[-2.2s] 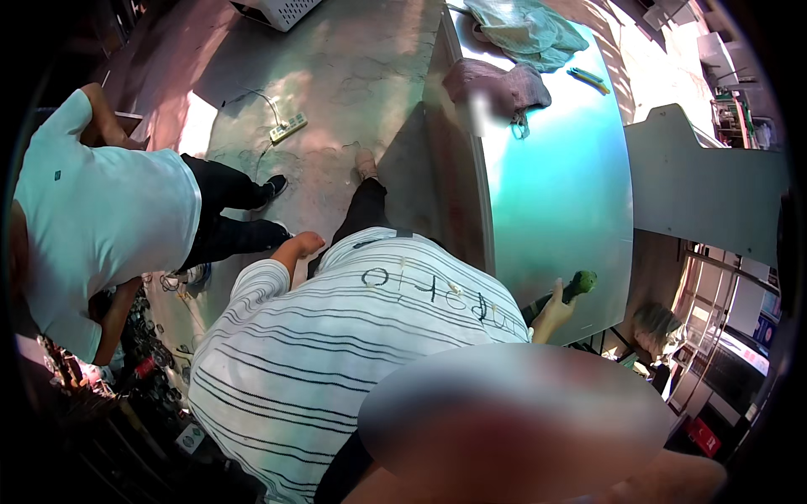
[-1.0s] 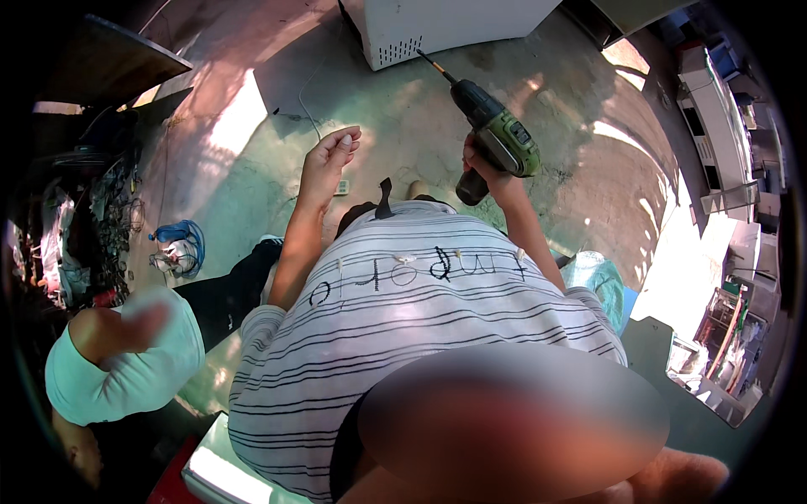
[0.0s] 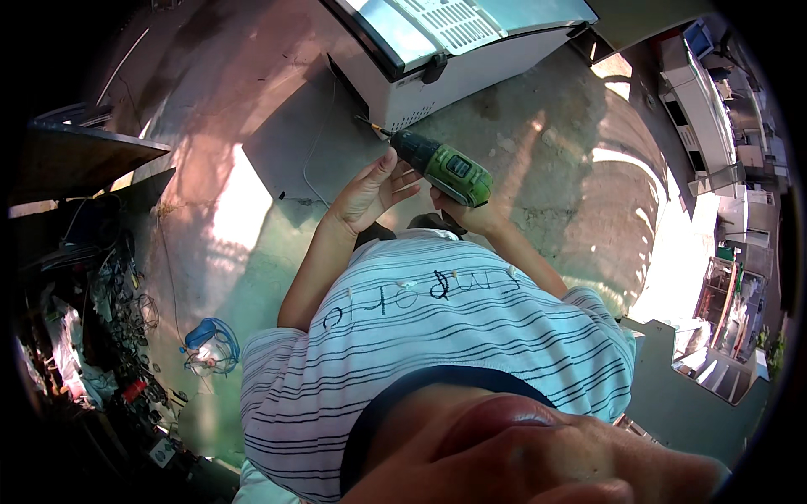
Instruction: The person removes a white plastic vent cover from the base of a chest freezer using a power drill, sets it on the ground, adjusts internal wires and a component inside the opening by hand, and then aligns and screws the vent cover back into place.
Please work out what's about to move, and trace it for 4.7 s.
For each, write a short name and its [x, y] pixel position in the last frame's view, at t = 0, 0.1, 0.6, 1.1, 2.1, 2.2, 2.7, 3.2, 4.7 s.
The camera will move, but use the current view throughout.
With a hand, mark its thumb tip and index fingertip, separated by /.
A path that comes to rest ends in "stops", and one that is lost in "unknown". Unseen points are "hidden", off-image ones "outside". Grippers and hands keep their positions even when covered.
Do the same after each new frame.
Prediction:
green and black cordless drill: [448, 170] [434, 150] [433, 57] [471, 67] [248, 109] [260, 116] [232, 149] [221, 152] [197, 119]
white slotted plastic vent cover: [451, 20] [451, 20] [451, 20] [451, 20] [432, 13] outside [274, 40] [217, 35] [316, 95]
left hand: [383, 148]/[412, 152] [369, 133]/[399, 136] [290, 99]/[300, 102] outside outside outside [279, 1]/outside [221, 24]/[227, 18] [315, 78]/[319, 79]
right hand: [434, 199]/[431, 181] [418, 182]/[415, 164] [410, 70]/[414, 62] [447, 67]/[461, 59] [255, 92]/[263, 102] [253, 98]/[264, 107] [215, 146]/[236, 152] [202, 161]/[218, 160] [192, 120]/[202, 124]

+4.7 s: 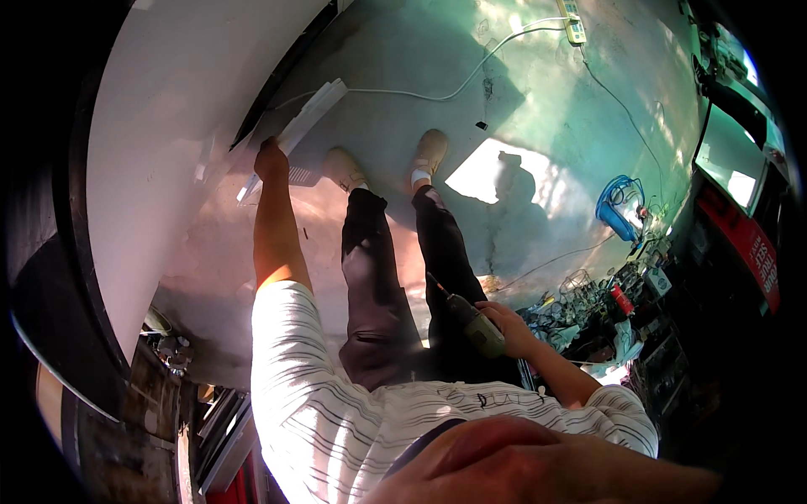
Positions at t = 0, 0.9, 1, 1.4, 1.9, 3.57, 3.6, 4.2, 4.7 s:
green and black cordless drill: [477, 326] [495, 344] [503, 321] [420, 81] [416, 39] [388, 37] [388, 37] [388, 38] [396, 50]
left hand: [277, 147]/[274, 139] [346, 377]/[379, 376] [349, 361]/[377, 366] [308, 150]/[303, 139] [331, 42]/[333, 35] outside stops
right hand: [482, 337]/[481, 313] [516, 366]/[503, 336] [514, 346]/[503, 319] [421, 97]/[425, 80] [399, 54]/[402, 39] [366, 54]/[364, 46] [366, 54]/[364, 47] [367, 54]/[368, 48] [373, 65]/[373, 54]

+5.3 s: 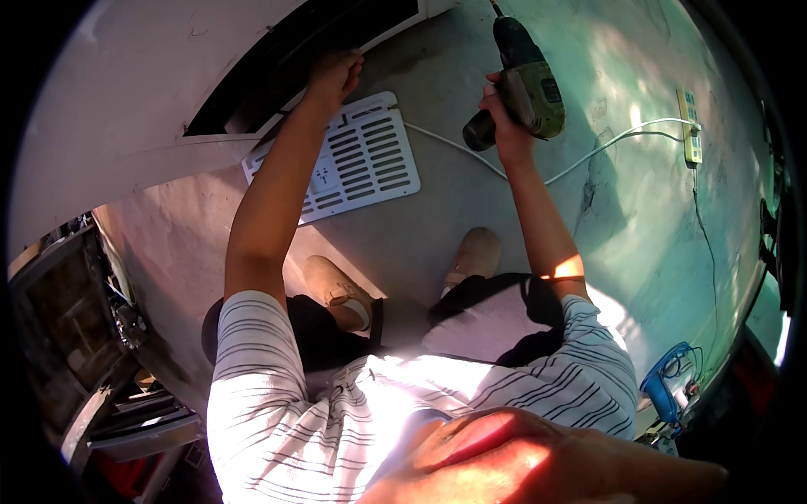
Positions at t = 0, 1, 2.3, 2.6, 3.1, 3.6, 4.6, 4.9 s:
green and black cordless drill: [530, 88] [513, 184] [544, 220] [544, 219] [542, 218] [538, 217] [390, 96] [387, 98]
left hand: [357, 54]/[359, 56] [389, 66]/[376, 45] [425, 28]/[427, 21] [413, 35]/[404, 26] [363, 41]/[373, 35] [358, 45]/[365, 40] [286, 36]/[299, 30] [298, 37]/[305, 28]
right hand: [487, 89]/[491, 79] [481, 195]/[490, 177] [512, 226]/[522, 210] [512, 227]/[521, 212] [510, 228]/[519, 212] [507, 226]/[518, 209] [365, 123]/[371, 100] [367, 125]/[372, 103]

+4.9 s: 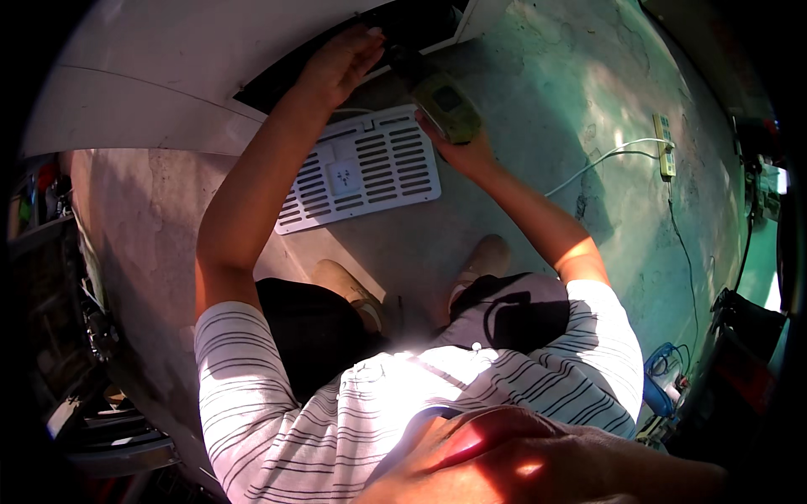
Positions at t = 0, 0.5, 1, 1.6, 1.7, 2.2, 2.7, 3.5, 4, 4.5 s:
green and black cordless drill: [441, 101] [437, 99] [433, 101] [425, 106] [426, 105] [429, 108] [438, 116] [335, 159] [332, 155] [314, 166]
left hand: [370, 32]/[372, 28] [368, 26]/[368, 21] [368, 25]/[369, 21] [361, 28]/[366, 24] [356, 28]/[363, 25] [352, 24]/[362, 21] [363, 17]/[370, 20] [249, 104]/[256, 100] [249, 99]/[254, 93] [244, 98]/[249, 94]
right hand: [422, 122]/[426, 104] [416, 117]/[419, 99] [414, 121]/[417, 101] [413, 124]/[421, 94] [413, 125]/[420, 93] [414, 126]/[419, 97] [424, 131]/[430, 103] [342, 182]/[334, 145] [339, 176]/[332, 136] [316, 190]/[315, 158]

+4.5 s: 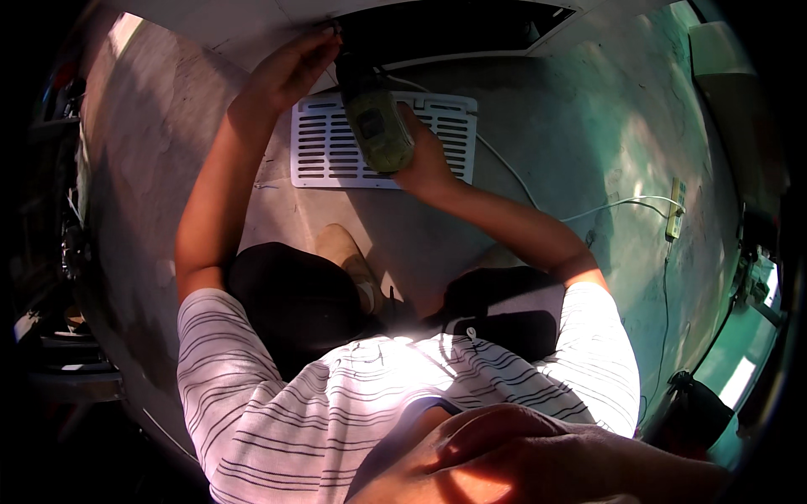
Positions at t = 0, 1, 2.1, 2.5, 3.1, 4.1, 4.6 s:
green and black cordless drill: [375, 123] [374, 129] [408, 163] [510, 198] [542, 263] stops
left hand: [324, 32]/[329, 31] [316, 25]/[332, 27] [319, 26]/[329, 27] [316, 29]/[327, 27] [320, 16]/[328, 20] [323, 20]/[329, 26] [331, 21]/[337, 26]
right hand: [369, 148]/[379, 116] [373, 148]/[382, 110] [415, 173]/[418, 144] [507, 212]/[523, 193] [524, 275]/[547, 275] [465, 178]/[460, 176] [471, 174]/[455, 172]

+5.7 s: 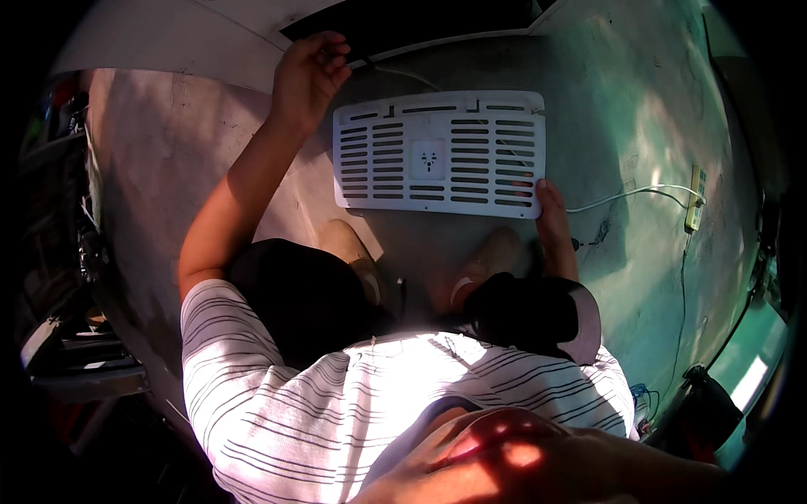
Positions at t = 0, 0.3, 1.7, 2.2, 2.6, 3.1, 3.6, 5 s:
left hand: [317, 42]/[334, 39] [295, 24]/[313, 20] [299, 33]/[294, 40] [304, 34]/[300, 41] [360, 41]/[362, 57] [368, 48]/[382, 60] [374, 54]/[386, 64] [372, 60]/[382, 67]
right hand: [541, 180]/[525, 176] [539, 180]/[522, 177] [512, 141]/[509, 126] [304, 20]/[307, 35] [374, 32]/[370, 40] [473, 225]/[479, 219] outside outside

